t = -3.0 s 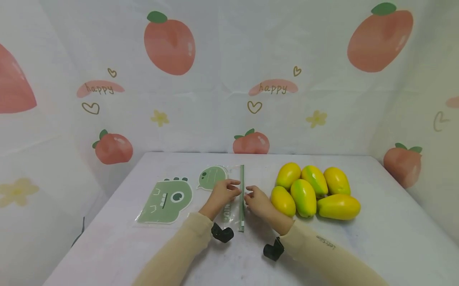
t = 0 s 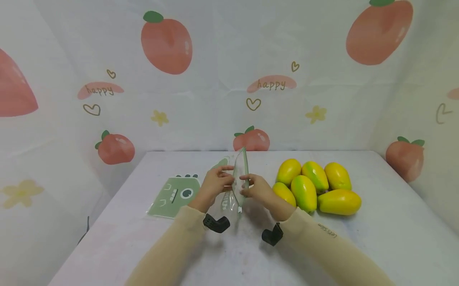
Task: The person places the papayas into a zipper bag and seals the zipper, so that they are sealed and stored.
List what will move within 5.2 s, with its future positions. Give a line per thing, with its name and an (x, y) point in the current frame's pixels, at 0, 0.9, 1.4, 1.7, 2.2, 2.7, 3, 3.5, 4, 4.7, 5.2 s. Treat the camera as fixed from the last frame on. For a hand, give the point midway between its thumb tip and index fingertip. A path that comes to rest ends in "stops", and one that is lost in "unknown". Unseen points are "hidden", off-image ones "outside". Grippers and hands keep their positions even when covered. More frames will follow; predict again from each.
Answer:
clear zipper bag with green dinosaur print: (202, 191) (221, 192) (214, 194) (209, 195) stops
left hand: (232, 174) (216, 178) (217, 178) (224, 176) (227, 175) (229, 176) stops
right hand: (239, 186) (257, 177) (254, 179) (245, 178) (242, 178) (242, 177) (242, 177) (245, 176) (267, 166) (280, 171) (274, 184)

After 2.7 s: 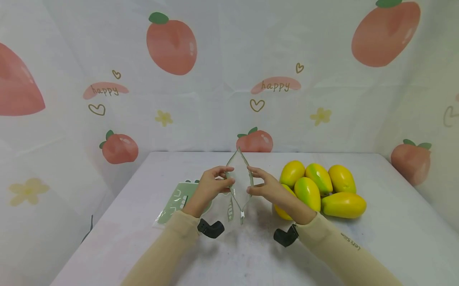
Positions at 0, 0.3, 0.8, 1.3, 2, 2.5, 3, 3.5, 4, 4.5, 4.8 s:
yellow papaya: (285, 203) (285, 203) (285, 203) (285, 203) (285, 203) (285, 203) (285, 206) (281, 213) (281, 216) stops
right hand: (245, 178) (245, 178) (248, 177) (270, 167) (284, 173) (277, 185) (273, 194) (268, 204) (271, 212) (272, 215) (273, 215)

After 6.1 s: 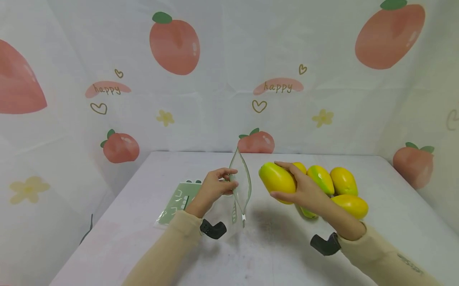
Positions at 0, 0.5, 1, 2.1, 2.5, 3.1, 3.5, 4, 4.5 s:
yellow papaya: (278, 183) (266, 182) (259, 187) (259, 183) (259, 184) (256, 185) (254, 185) (252, 184) (249, 185)
right hand: (272, 178) (258, 181) (253, 188) (259, 184) (257, 183) (254, 183) stops

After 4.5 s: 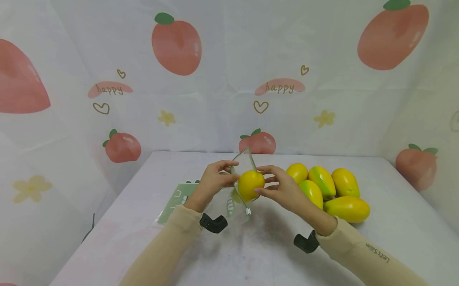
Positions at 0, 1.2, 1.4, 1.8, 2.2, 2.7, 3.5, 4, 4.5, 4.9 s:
yellow papaya: (250, 186) (228, 191) stops
yellow-green papaya: (311, 199) (311, 199) (311, 199) (311, 199) (311, 199) (311, 199) (306, 202) (304, 205) (299, 207) (297, 207)
right hand: (254, 181) (264, 177) (278, 167) (306, 164) (312, 176) (307, 187) (304, 195) (298, 200) (293, 203) (290, 204)

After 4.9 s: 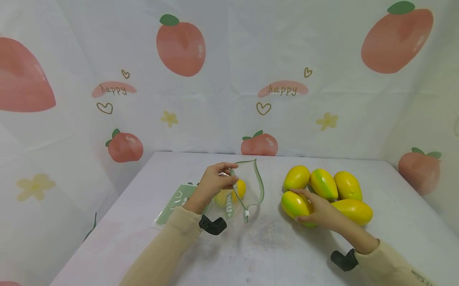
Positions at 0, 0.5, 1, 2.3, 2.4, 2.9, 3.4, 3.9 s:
yellow-green papaya: (299, 209) (298, 208) (298, 208) (284, 187) (282, 187) (273, 185) (266, 189) (261, 192)
right hand: (293, 206) (292, 207) (291, 206) (280, 186) (279, 186) (272, 187) (264, 189) (260, 192)

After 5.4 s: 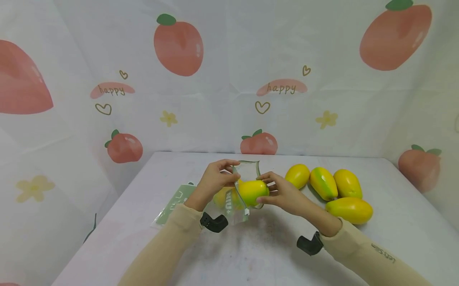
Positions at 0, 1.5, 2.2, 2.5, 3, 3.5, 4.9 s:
right hand: (255, 191) (253, 193) (257, 190) (257, 190) (264, 187) (293, 172) (352, 190)

